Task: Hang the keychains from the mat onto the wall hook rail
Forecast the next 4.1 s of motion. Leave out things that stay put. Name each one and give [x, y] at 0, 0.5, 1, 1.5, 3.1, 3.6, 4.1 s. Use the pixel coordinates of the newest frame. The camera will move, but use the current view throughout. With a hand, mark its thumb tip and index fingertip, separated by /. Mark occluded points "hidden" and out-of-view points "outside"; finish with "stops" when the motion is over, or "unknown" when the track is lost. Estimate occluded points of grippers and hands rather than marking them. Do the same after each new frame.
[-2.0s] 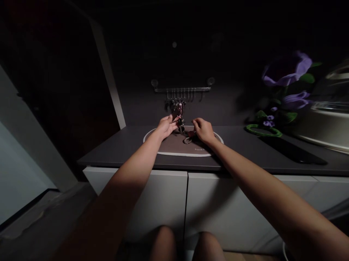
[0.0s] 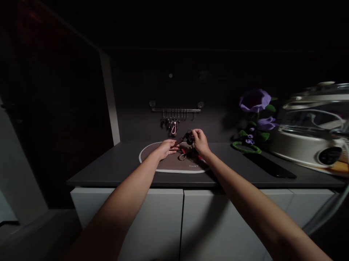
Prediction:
keychain with brown strap and black keys: [187, 138] [185, 127] [183, 124] hidden [180, 127] stops
left hand: [176, 143]/[178, 142] [175, 139]/[176, 141] [172, 137]/[174, 141] [172, 138]/[173, 141] [175, 141]/[176, 143] [176, 148]/[179, 147] [177, 149]/[178, 151]
right hand: [193, 130]/[192, 133] [189, 117]/[189, 120] [187, 114]/[187, 117] unknown

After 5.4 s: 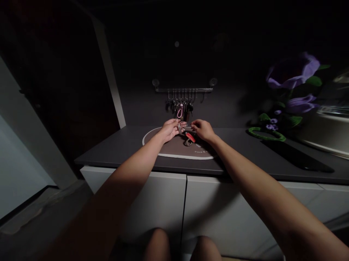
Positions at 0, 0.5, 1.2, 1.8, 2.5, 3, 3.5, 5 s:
keychain with silver tag: [182, 128] [180, 126] [181, 125] [193, 119] [194, 105] [193, 104] [193, 106] [191, 108]
black car fob with braided loop: [195, 138] [195, 138] [195, 138] [195, 138] [195, 138] [195, 138] [195, 138] [209, 135]
left hand: [179, 120]/[180, 121] [176, 117]/[176, 117] [177, 117]/[176, 117] [188, 126]/[187, 126] [183, 125]/[184, 127] [182, 126]/[183, 128] [182, 126]/[183, 127] [188, 127]/[187, 128]
right hand: [192, 125]/[190, 125] [187, 124]/[186, 125] [187, 123]/[187, 125] [196, 114]/[196, 117] [199, 99]/[199, 101] [196, 97]/[195, 98] [195, 100]/[196, 101] [204, 131]/[204, 131]

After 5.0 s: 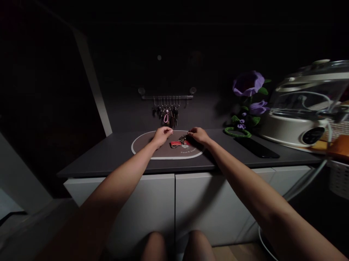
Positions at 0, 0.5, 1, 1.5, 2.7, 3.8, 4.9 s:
black car fob with braided loop: [189, 137] [188, 140] [185, 134] [182, 128] [175, 126] [170, 131] [183, 112]
left hand: [174, 130]/[173, 132] [174, 130]/[173, 131] [174, 131]/[174, 130] [174, 129]/[176, 126] [172, 122]/[172, 124] [172, 120]/[171, 120] [167, 119]/[167, 121]
right hand: [188, 133]/[188, 133] [186, 136]/[188, 137] [185, 130]/[186, 128] [184, 124]/[185, 121] [180, 126]/[180, 122] [174, 124]/[173, 123] [185, 101]/[184, 105]

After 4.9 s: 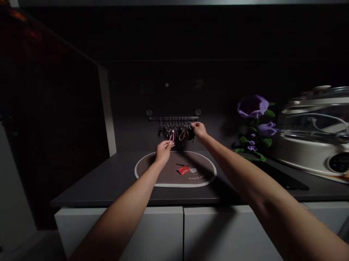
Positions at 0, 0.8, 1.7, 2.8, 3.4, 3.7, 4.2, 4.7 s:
key with red tag: [183, 170] [183, 170] [183, 170] [183, 170] [184, 167] [184, 163] [184, 160] [189, 157]
left hand: [173, 141]/[173, 142] [173, 142]/[173, 144] [174, 144]/[174, 144] [186, 163]/[186, 163] [185, 161]/[186, 162] [184, 155]/[184, 155] stops
right hand: [190, 123]/[190, 126] [189, 122]/[188, 125] [190, 126]/[189, 127] [189, 158]/[190, 160] [188, 158]/[188, 159] [185, 155]/[184, 154] [185, 154]/[185, 155] [189, 149]/[191, 150]

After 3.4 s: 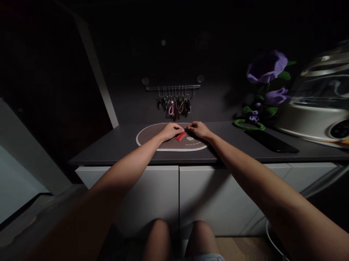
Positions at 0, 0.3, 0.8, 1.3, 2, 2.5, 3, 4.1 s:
key with red tag: [182, 135] [182, 130] [181, 127] [186, 124] [196, 96] [195, 98] stops
left hand: [184, 130]/[185, 131] [183, 124]/[184, 125] [183, 121]/[183, 121] [182, 122]/[182, 123] [182, 124]/[180, 129] [182, 125]/[180, 128] [179, 124]/[174, 116] [173, 115]/[157, 106]
right hand: [187, 128]/[188, 129] [184, 125]/[183, 124] [183, 123]/[184, 124] [188, 118]/[190, 120] [199, 92]/[199, 93] unknown

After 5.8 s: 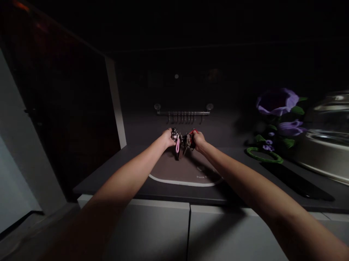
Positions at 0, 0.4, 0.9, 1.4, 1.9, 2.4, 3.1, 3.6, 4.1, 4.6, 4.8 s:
keychain with brown strap and black keys: [182, 147] [181, 155] hidden hidden hidden hidden hidden hidden hidden hidden hidden
black car fob with braided loop: [190, 143] [200, 157] [200, 157] [200, 157] [200, 157] [200, 157] [200, 157] [200, 157] [200, 157] [200, 157] hidden
key with red tag: [193, 136] [194, 159] [194, 159] [194, 159] [194, 159] [194, 159] [194, 159] [194, 159] [194, 159] hidden hidden
keychain with pink loop: [178, 144] [176, 156] stops
small key on ring: [173, 135] [161, 155] [161, 155] [161, 155] [161, 155] [161, 155] [156, 158] [160, 157] [161, 156] [160, 144] [159, 132]
left hand: [172, 128]/[177, 129] [168, 146]/[170, 145] [164, 130]/[162, 148] [157, 142]/[158, 161] [168, 136]/[168, 140] [161, 148]/[162, 148] [160, 151]/[161, 152] [163, 146]/[165, 147] [164, 145]/[166, 146] [161, 142]/[162, 144] [160, 141]/[162, 144]
right hand: [193, 130]/[189, 131] [191, 144]/[195, 148] [192, 132]/[192, 153] [197, 143]/[198, 163] [177, 134]/[176, 134] [172, 147]/[169, 146] [169, 153]/[167, 153] [167, 150]/[166, 150] [167, 148]/[167, 148] [170, 138]/[171, 139] [170, 127]/[170, 129]

